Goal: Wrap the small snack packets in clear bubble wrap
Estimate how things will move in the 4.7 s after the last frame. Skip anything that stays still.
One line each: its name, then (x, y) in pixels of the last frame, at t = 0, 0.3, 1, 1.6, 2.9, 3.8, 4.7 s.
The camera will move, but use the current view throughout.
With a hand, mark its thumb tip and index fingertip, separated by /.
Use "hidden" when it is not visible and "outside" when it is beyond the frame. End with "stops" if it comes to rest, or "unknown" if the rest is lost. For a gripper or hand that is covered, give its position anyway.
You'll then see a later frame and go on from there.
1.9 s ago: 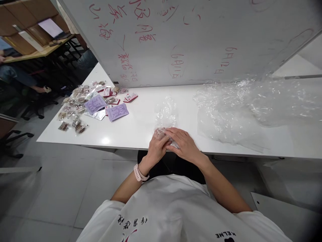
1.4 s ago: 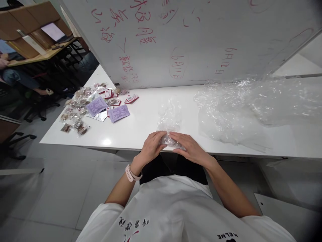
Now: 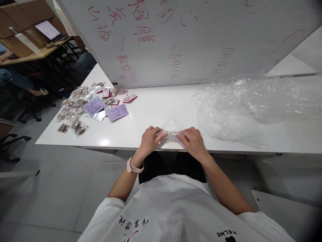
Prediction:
small snack bundle in bubble wrap: (171, 132) (172, 127) (177, 131) (182, 129) hidden (271, 77) (271, 77)
clear bubble wrap sheet: (224, 116) (224, 116) (224, 116) (224, 116) (224, 116) (184, 117) (174, 121)
left hand: (166, 134)/(163, 134) (166, 124)/(162, 115) (169, 136)/(176, 133) (176, 126)/(177, 126) (159, 132)/(160, 127) (171, 139)/(168, 128) (143, 113)/(138, 103)
right hand: (177, 135)/(178, 137) (179, 125)/(181, 126) (181, 127)/(175, 122) (180, 135)/(179, 130) (290, 51)/(306, 47) (190, 118)/(185, 112) (175, 133)/(169, 125)

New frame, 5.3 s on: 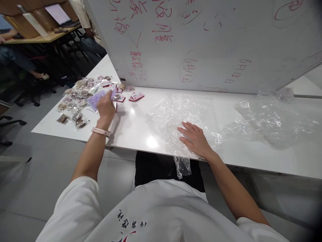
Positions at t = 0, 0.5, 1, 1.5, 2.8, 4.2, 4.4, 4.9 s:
clear bubble wrap sheet: (181, 124) (181, 124) (181, 124) (181, 124) (191, 131) (185, 125) (185, 126) (185, 127)
purple snack packet: (108, 96) (129, 104) (151, 113) (174, 121) (158, 116) (182, 136) stops
purple snack packet: (95, 101) (122, 111) (151, 122) (185, 135) (167, 116) (185, 146) stops
right hand: (180, 137)/(177, 129) (180, 137)/(178, 129) (191, 130)/(189, 119) (204, 126)/(204, 119) (216, 106)/(216, 105) (213, 151)/(201, 141) (200, 168)/(185, 162) (207, 163)/(204, 159)

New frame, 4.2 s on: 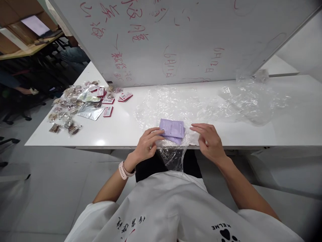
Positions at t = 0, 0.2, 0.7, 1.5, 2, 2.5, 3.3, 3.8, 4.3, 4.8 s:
clear bubble wrap sheet: (169, 116) (169, 117) (169, 118) (170, 114) (171, 113) (171, 112) (172, 112) (175, 115) (173, 111) (176, 109)
purple snack packet: (172, 128) (172, 128) (172, 128) (171, 127) (171, 126) (171, 125) (173, 126) (177, 120) (173, 113) (176, 111)
purple snack packet: (174, 136) (174, 136) (174, 136) (173, 133) (176, 133) (176, 130) (175, 132) (177, 121) (174, 116) (176, 112)
left hand: (155, 144)/(165, 140) (149, 148)/(158, 139) (159, 146)/(157, 140) (162, 130)/(159, 134) (162, 131)/(162, 132) (163, 126)/(161, 131) (164, 123)/(163, 126) (171, 115)/(171, 113) (166, 111)/(164, 104) (176, 115)/(174, 111)
right hand: (199, 137)/(187, 129) (191, 154)/(176, 151) (194, 148)/(191, 144) (192, 132)/(188, 131) (183, 144)/(182, 141) (190, 128)/(188, 126) (179, 137)/(177, 123) (183, 119)/(181, 120) (177, 107)/(182, 111) (202, 95)/(200, 95)

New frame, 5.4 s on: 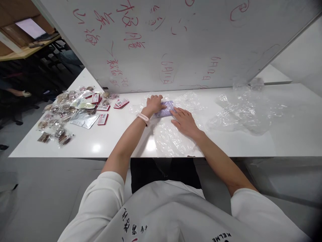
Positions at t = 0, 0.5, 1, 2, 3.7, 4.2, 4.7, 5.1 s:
clear bubble wrap sheet: (169, 109) (172, 110) (166, 109) (170, 111) (171, 108) (224, 90) (272, 75) (263, 77)
purple snack packet: (166, 108) (172, 109) (167, 110) (170, 113) (171, 108) (224, 90) (272, 75) (263, 77)
purple snack packet: (166, 110) (173, 111) (172, 112) (170, 115) (172, 111) (225, 93) (271, 77) (263, 79)
left hand: (165, 106)/(163, 100) (172, 111)/(171, 104) (167, 117)/(169, 113) (163, 122)/(172, 110) (171, 105)/(173, 105) (181, 119)/(182, 115) (181, 119)/(184, 116) (182, 120)/(187, 116)
right hand: (173, 120)/(170, 112) (183, 111)/(183, 106) (166, 114)/(161, 107) (176, 112)/(172, 110) (179, 112)/(175, 108) unknown

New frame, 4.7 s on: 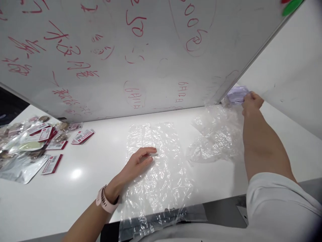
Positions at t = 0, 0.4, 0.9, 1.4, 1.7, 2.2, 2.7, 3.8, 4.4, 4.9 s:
clear bubble wrap sheet: (237, 95) (231, 96) (234, 101) stops
purple snack packet: (237, 95) (231, 96) (234, 101) stops
purple snack packet: (237, 97) (231, 97) (235, 104) stops
clear bubble wrap sheet: (157, 175) (157, 175) (157, 175) (157, 175) (157, 175) (157, 175) (157, 175) (142, 166) (146, 159) (147, 156)
red and white snack packets: (82, 136) (82, 136) (82, 136) (82, 136) (82, 136) (80, 137) (134, 165) (133, 217) (133, 217) (137, 211)
left hand: (152, 159)/(156, 152) (153, 160)/(159, 153) (160, 177)/(166, 161) (122, 151)/(122, 140) (88, 139)/(83, 132) (83, 139)/(76, 136) (137, 168)/(133, 153) (129, 226)/(132, 225) (127, 182)/(125, 184) (131, 179)/(140, 177)
right hand: (250, 87)/(245, 87) (234, 92)/(242, 93) (199, 141)/(192, 133) (151, 168)/(149, 158) (146, 162)/(144, 152) (147, 162)/(144, 153) (157, 147)/(154, 141) (156, 212)/(146, 184) (168, 184)/(168, 185) (170, 178)/(171, 183)

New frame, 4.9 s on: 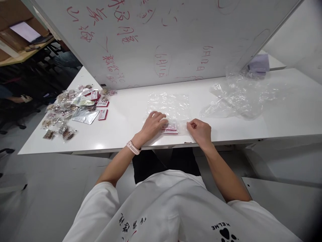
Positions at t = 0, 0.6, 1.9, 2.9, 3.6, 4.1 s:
red and white snack packets: (171, 128) (171, 130) (171, 134) (170, 126) (170, 118) (168, 118)
left hand: (161, 122)/(167, 122) (168, 137)/(167, 126) (169, 139)/(170, 129) (165, 121)/(165, 124) (166, 114)/(162, 115) (143, 109)/(138, 104)
right hand: (189, 123)/(190, 128) (181, 133)/(178, 128) (172, 141)/(176, 131) (173, 128)/(174, 123) (174, 113)/(173, 114) (170, 121)/(168, 117)

